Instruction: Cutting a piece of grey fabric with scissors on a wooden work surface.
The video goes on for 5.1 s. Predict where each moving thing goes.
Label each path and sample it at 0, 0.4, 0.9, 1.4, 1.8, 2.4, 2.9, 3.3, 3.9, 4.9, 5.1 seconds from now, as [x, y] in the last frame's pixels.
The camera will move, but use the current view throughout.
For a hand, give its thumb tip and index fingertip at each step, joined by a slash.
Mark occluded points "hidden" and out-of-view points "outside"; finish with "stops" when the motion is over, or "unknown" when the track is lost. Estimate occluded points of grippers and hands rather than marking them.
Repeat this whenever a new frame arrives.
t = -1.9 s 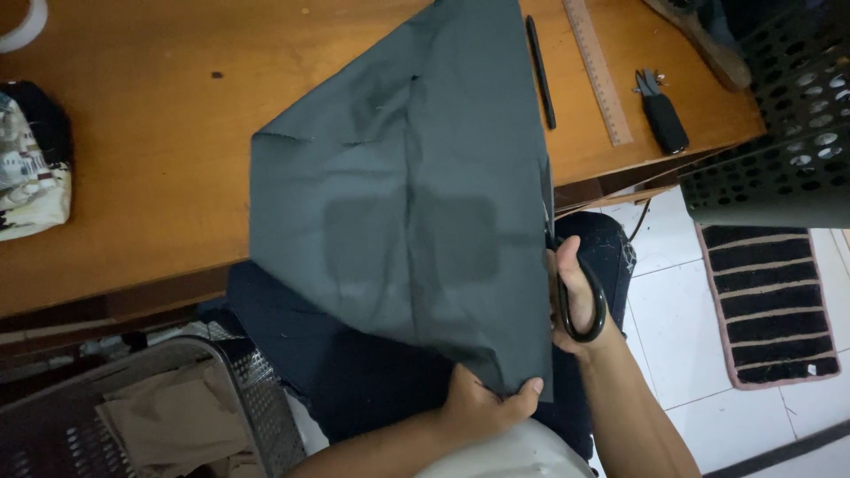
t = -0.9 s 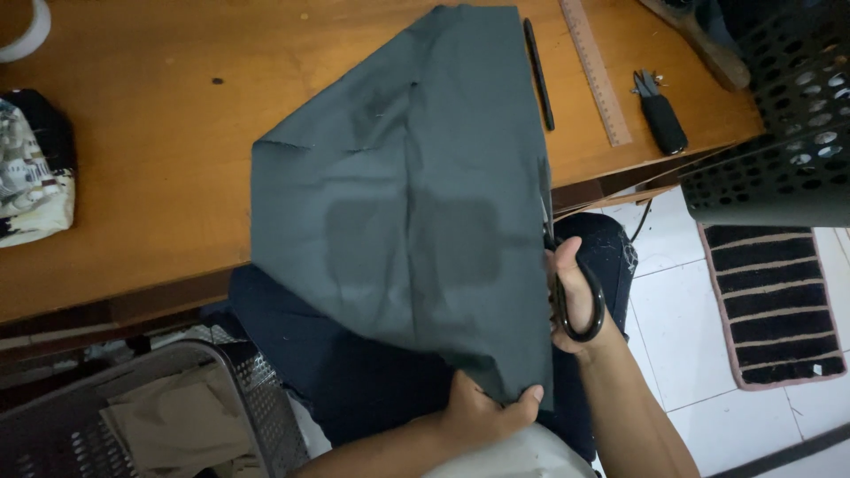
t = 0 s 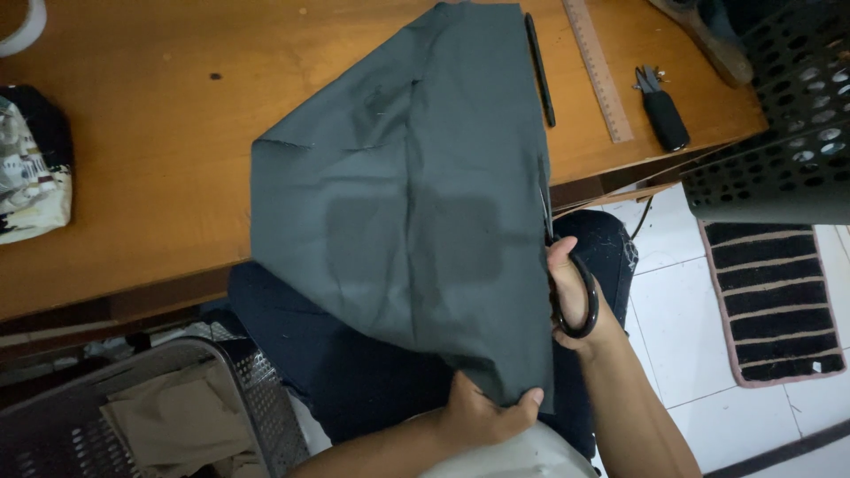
left hand: [538, 394]/[519, 354] [539, 395]/[513, 355] [538, 396]/[520, 361] [538, 400]/[517, 359] [537, 397]/[521, 363] [538, 400]/[526, 383] [540, 406]/[525, 390] [538, 405]/[522, 384] [540, 413]/[519, 390] [525, 404]/[514, 370] [494, 416]/[489, 389]
right hand: [570, 234]/[509, 258] [568, 233]/[532, 272] [549, 239]/[553, 285] [550, 237]/[543, 273] [553, 235]/[540, 267] [559, 234]/[525, 262] [560, 228]/[522, 260] [557, 228]/[517, 245] [565, 226]/[501, 241] [553, 267]/[561, 268] [556, 266]/[540, 267]

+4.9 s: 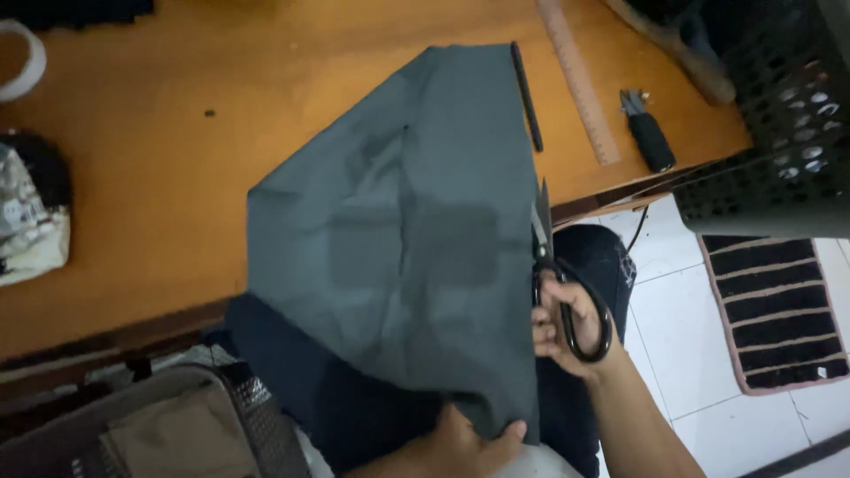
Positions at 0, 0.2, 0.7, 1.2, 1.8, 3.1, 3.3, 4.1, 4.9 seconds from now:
grey fabric piece: [409, 244] [409, 241] [405, 181] [389, 179] [376, 184] stops
large black-handled scissors: [552, 272] [554, 274] [553, 271] [551, 260] [556, 257] [539, 246] stops
left hand: [522, 430]/[510, 395] [491, 443]/[486, 413] [519, 198]/[522, 130] [505, 194]/[497, 122] [494, 184]/[472, 116] [485, 188]/[452, 116] [483, 184]/[452, 116] [493, 186]/[455, 116] [489, 190]/[455, 116]
right hand: [546, 288]/[554, 289] [549, 288]/[533, 289] [552, 272]/[513, 257] [546, 273]/[517, 243] [556, 267]/[524, 262] [539, 252]/[519, 262] [539, 253]/[516, 260] [531, 251]/[511, 266] [535, 254]/[516, 270]

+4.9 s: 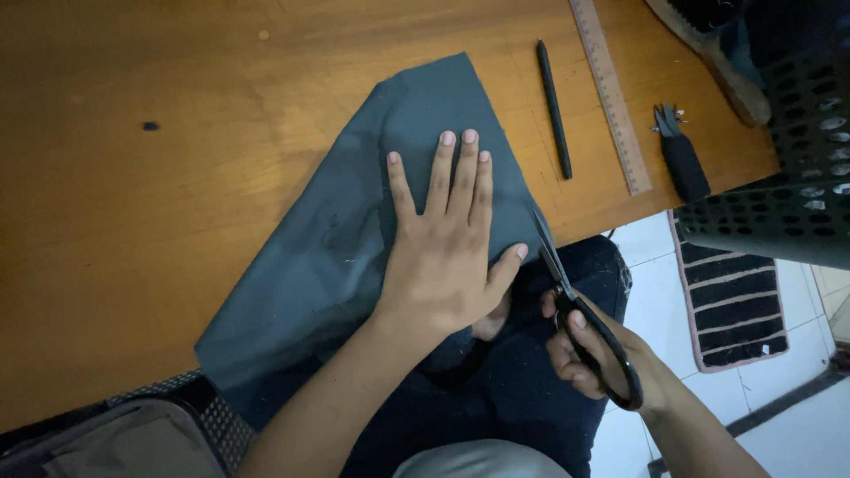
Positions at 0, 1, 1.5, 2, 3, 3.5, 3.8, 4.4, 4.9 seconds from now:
large black-handled scissors: [570, 299] [571, 292] [572, 294] [574, 312] [560, 302] [563, 304] [559, 297] [558, 291] [555, 290]
left hand: [525, 245]/[486, 151] [524, 237]/[486, 150] [518, 233]/[480, 149] [516, 249]/[475, 169] unknown
right hand: [569, 312]/[541, 322] [572, 297]/[542, 317] [575, 306]/[542, 319] [579, 324]/[547, 328] [565, 310]/[531, 322] [573, 306]/[531, 323] [570, 301]/[533, 317] [564, 294]/[530, 313] [564, 302]/[532, 318]

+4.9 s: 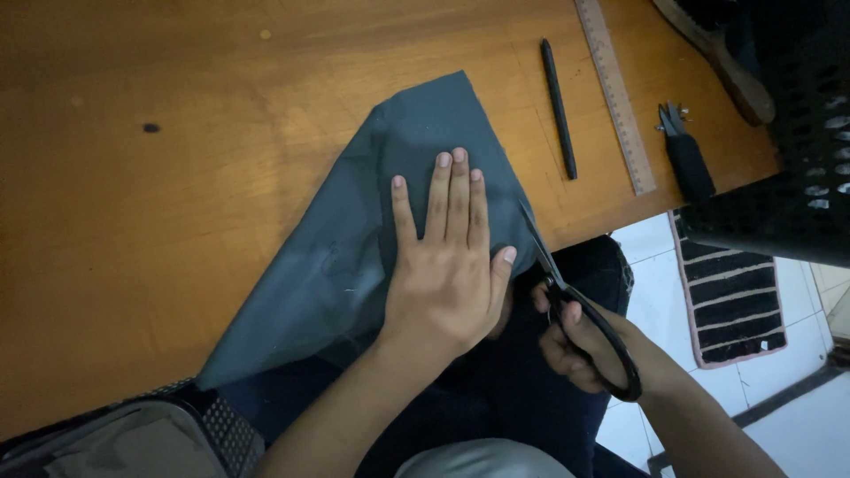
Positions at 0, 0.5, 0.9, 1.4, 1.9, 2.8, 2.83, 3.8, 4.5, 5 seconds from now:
large black-handled scissors: [560, 292] [564, 291] [561, 285] [559, 283] [557, 284] [555, 274] [555, 274] [560, 279] [556, 289] [552, 282]
right hand: [570, 304]/[538, 319] [582, 291]/[535, 312] [578, 285]/[533, 310] [569, 284]/[534, 310] [571, 289]/[531, 310] [561, 275]/[528, 298] [561, 275]/[529, 297] [571, 277]/[536, 299] [557, 289]/[526, 316] [551, 280]/[525, 309]

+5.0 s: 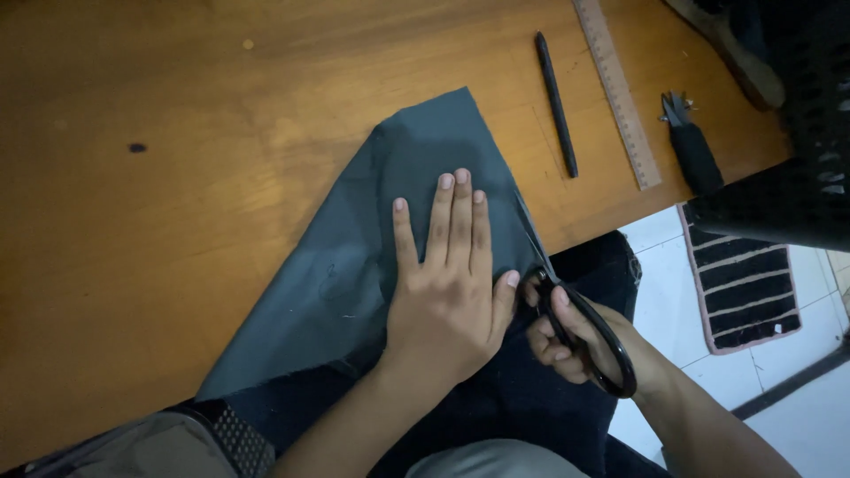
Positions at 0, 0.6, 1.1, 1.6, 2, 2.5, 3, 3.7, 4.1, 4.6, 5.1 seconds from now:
grey fabric piece: [386, 267] [385, 269] [384, 269] [385, 268] [384, 275] [395, 300] stops
large black-handled scissors: [555, 285] [557, 286] [552, 276] [552, 273] [552, 278] [559, 315] [559, 311] [556, 305] [556, 303] [551, 292] [556, 304]
left hand: [517, 271]/[481, 192] [516, 272]/[481, 194] [509, 269]/[482, 193] [512, 268]/[481, 192] [508, 276]/[480, 198] [512, 283]/[483, 206] [496, 238]/[450, 167] [496, 239]/[449, 166] [496, 238]/[450, 166] [496, 238]/[450, 166] [494, 247]/[450, 173]
right hand: [553, 284]/[528, 313] [546, 291]/[536, 319] [555, 277]/[527, 307] [546, 270]/[537, 312] [546, 281]/[526, 310] [557, 313]/[536, 334] [564, 307]/[529, 335] [555, 306]/[524, 333] [570, 298]/[526, 327] [560, 289]/[524, 322] [554, 307]/[526, 331]

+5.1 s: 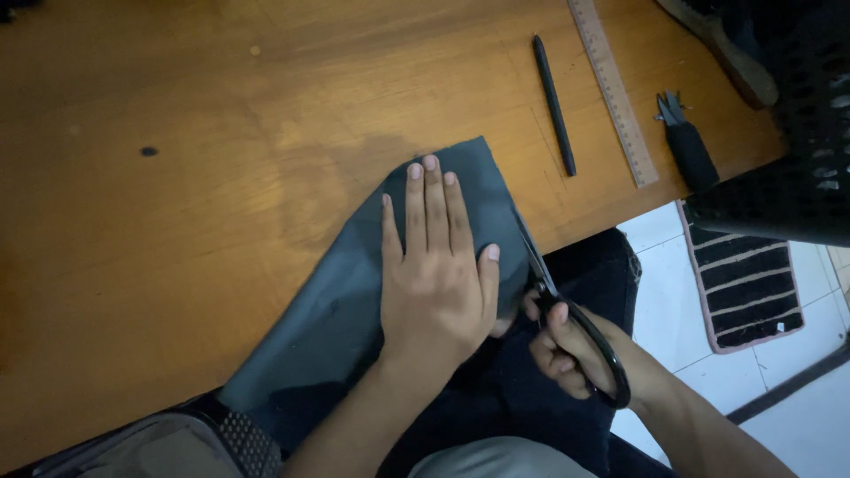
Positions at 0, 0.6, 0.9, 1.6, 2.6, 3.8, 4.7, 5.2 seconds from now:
large black-handled scissors: [555, 300] [552, 300] [553, 297] [548, 293] [548, 289] [547, 284] [541, 277] [542, 276]
right hand: [554, 302]/[526, 327] [560, 296]/[526, 323] [556, 292]/[527, 319] [554, 288]/[521, 317] [554, 284]/[520, 314] [555, 274]/[520, 312] [547, 268]/[521, 309] [553, 266]/[520, 305]

